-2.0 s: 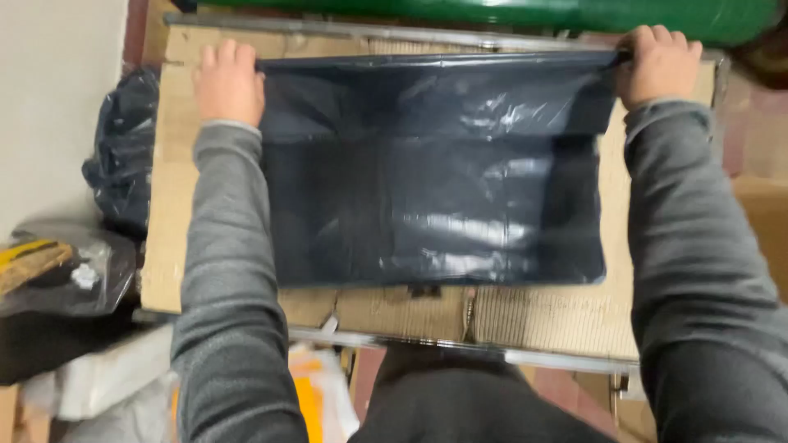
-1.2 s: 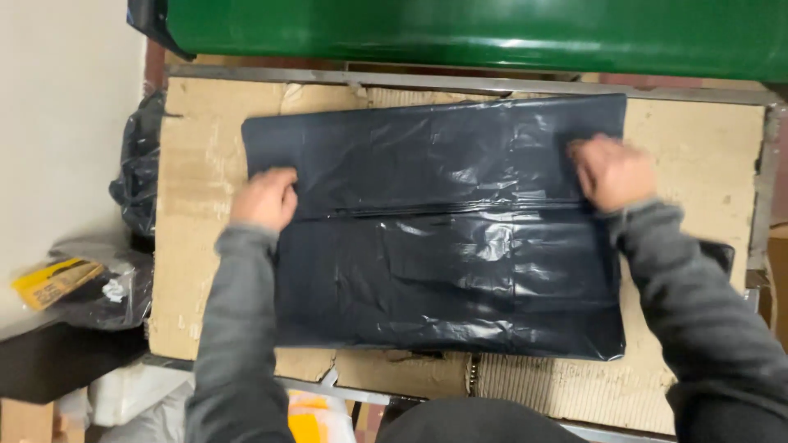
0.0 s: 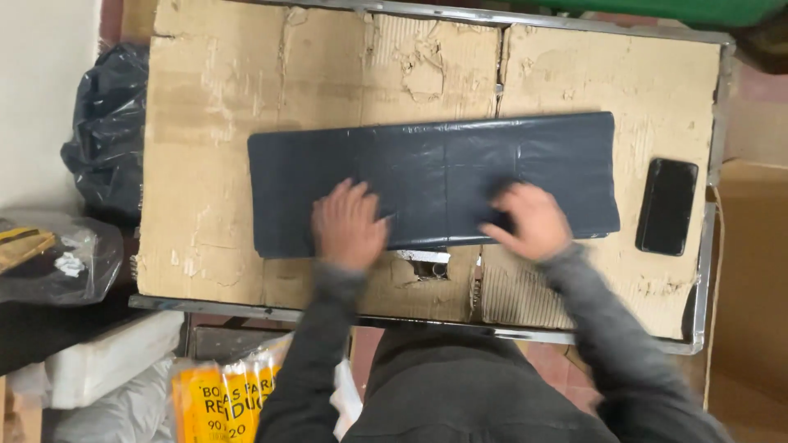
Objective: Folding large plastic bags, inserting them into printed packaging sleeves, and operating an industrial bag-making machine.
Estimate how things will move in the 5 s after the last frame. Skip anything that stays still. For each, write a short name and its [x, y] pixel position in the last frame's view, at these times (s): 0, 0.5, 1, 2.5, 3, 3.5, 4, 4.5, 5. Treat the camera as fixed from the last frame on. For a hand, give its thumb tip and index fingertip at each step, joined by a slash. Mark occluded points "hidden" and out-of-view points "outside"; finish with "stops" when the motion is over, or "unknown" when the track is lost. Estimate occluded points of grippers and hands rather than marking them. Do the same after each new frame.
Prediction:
black plastic trash bags: [433, 185] [432, 200] [460, 212] [474, 175] [499, 182] [525, 189] [526, 262] [465, 268] [467, 266]
yellow printed packaging sleeve: hidden hidden hidden hidden [227, 409] [240, 395] [223, 209] [280, 152] [272, 172]
left hand: [385, 221]/[372, 197] [334, 256]/[298, 209] [424, 294]/[412, 279] [293, 387]/[289, 383] [315, 405]/[298, 399] [226, 432]/[222, 430] [320, 208]/[312, 200] [345, 215]/[345, 210] [348, 222]/[351, 215]
right hand: [487, 229]/[498, 205] [528, 179]/[564, 149] [431, 287]/[422, 261] [524, 150]/[520, 137] unknown

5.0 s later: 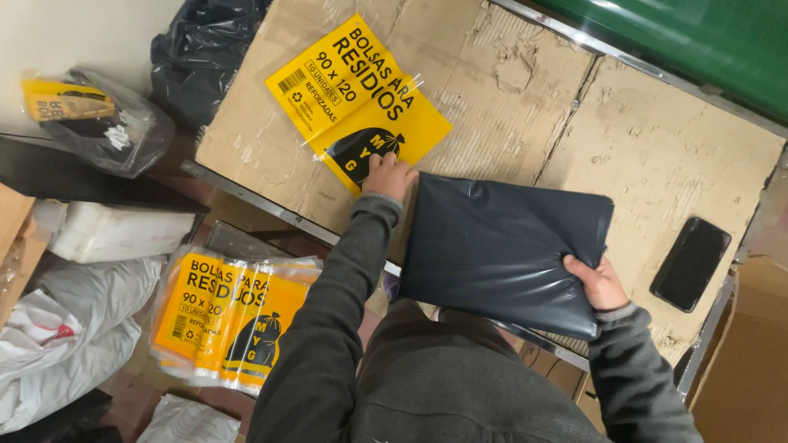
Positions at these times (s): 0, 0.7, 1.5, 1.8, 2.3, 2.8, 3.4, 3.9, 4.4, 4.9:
black plastic trash bags: [505, 252] [505, 237] [519, 229] [520, 228] [514, 213] [513, 217] [503, 213] [485, 184] [482, 218] [476, 162]
yellow printed packaging sleeve: [357, 105] [364, 94] [358, 86] [353, 94] [344, 99] [345, 100] [339, 105] [314, 117] [309, 106] [312, 102]
left hand: [404, 178]/[409, 173] [400, 176]/[407, 159] [401, 160]/[401, 151] [405, 150]/[404, 146] [404, 159]/[405, 156] [398, 165]/[404, 162] [391, 177]/[394, 162] [366, 192]/[358, 178] [364, 180]/[357, 179] [353, 187]/[348, 181]
right hand: [569, 259]/[562, 246] [565, 230]/[557, 217] [585, 222]/[578, 211] [587, 219]/[580, 210] [578, 206]/[573, 196] [577, 207]/[571, 193] [566, 197]/[559, 188] [547, 180]/[545, 172] [542, 199]/[535, 186] [532, 150]/[530, 153]

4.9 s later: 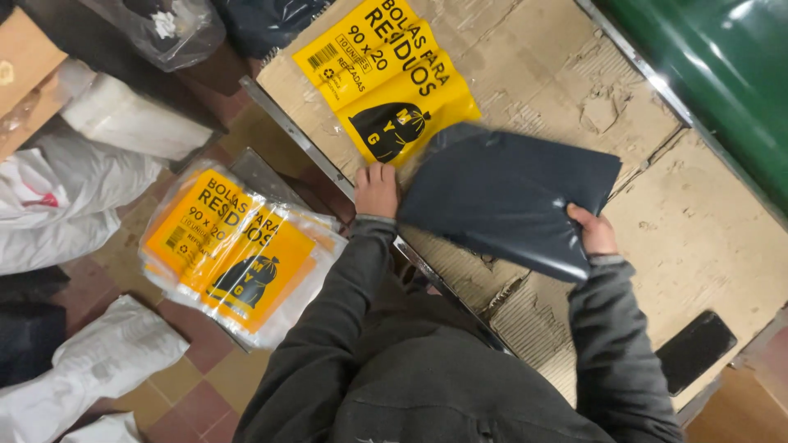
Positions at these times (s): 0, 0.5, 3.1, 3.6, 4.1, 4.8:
black plastic trash bags: [511, 197] [445, 236] hidden hidden hidden hidden
yellow printed packaging sleeve: [385, 81] [453, 88] outside hidden hidden hidden
stack of yellow printed sleeves: [236, 249] [236, 249] [236, 249] [236, 249] [266, 314] [172, 365]
dark metal-framed stool: [261, 178] [261, 178] [261, 178] [261, 178] [288, 241] [169, 290]
left hand: [390, 177]/[389, 170] [384, 153]/[377, 153] [417, 369]/[419, 358] [342, 361]/[330, 359] [192, 371]/[220, 358] [106, 432]/[131, 424]
right hand: [569, 205]/[563, 207] [500, 325]/[495, 315] outside outside [348, 266]/[352, 244] [260, 310]/[257, 291]

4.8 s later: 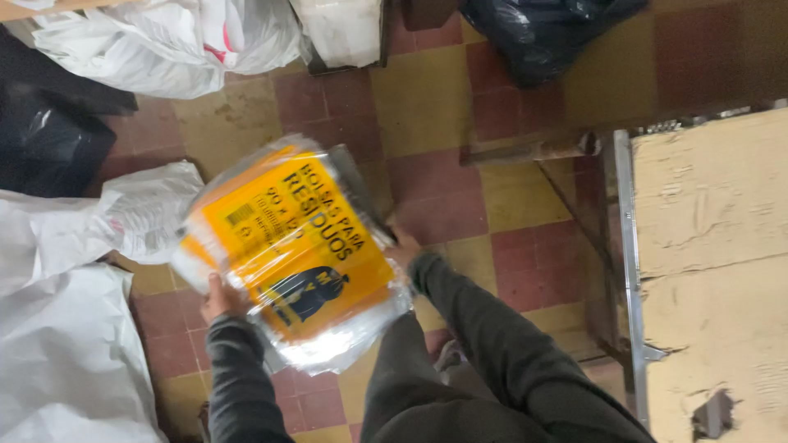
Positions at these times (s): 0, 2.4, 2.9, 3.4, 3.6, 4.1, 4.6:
stack of yellow printed sleeves: [295, 252] hidden hidden hidden hidden [325, 161] [300, 204]
dark metal-framed stool: [351, 191] hidden hidden hidden hidden [361, 120] [367, 125]
left hand: [209, 274]/[225, 277] outside outside outside outside [301, 228]/[285, 228] [193, 270]/[222, 254]

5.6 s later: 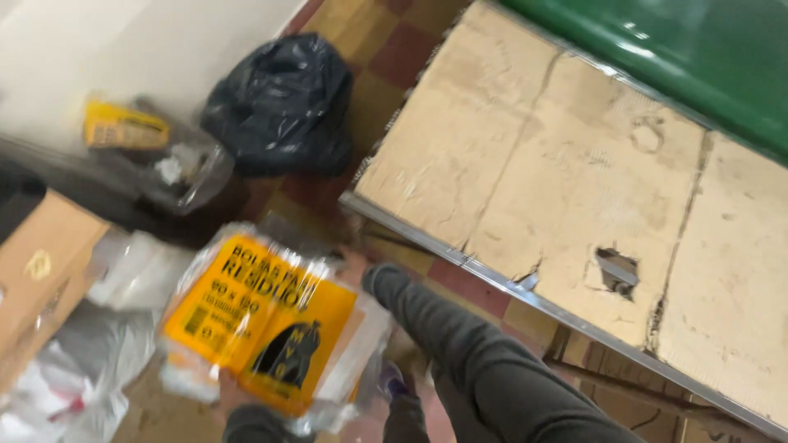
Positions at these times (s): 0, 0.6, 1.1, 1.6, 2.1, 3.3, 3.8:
stack of yellow printed sleeves: [268, 326] [382, 273] stops
dark metal-framed stool: [295, 236] [375, 245] stops
right hand: [336, 274]/[339, 245] [576, 338]/[569, 328] [644, 324]/[655, 306] [644, 323]/[672, 306] [642, 309]/[661, 307] [666, 294]/[670, 297] [667, 295]/[672, 299]

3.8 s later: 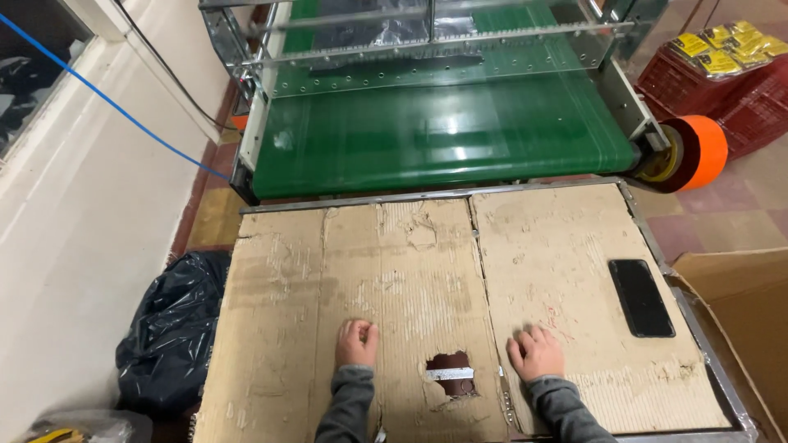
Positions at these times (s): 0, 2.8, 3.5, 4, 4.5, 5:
black plastic trash bags: [394, 34] [305, 398] [449, 407] [421, 270] [408, 292] [411, 276]
right hand: [511, 339]/[519, 339] [390, 424]/[378, 394] outside [572, 324]/[562, 328] [577, 404]/[599, 390] [480, 321]/[486, 291]

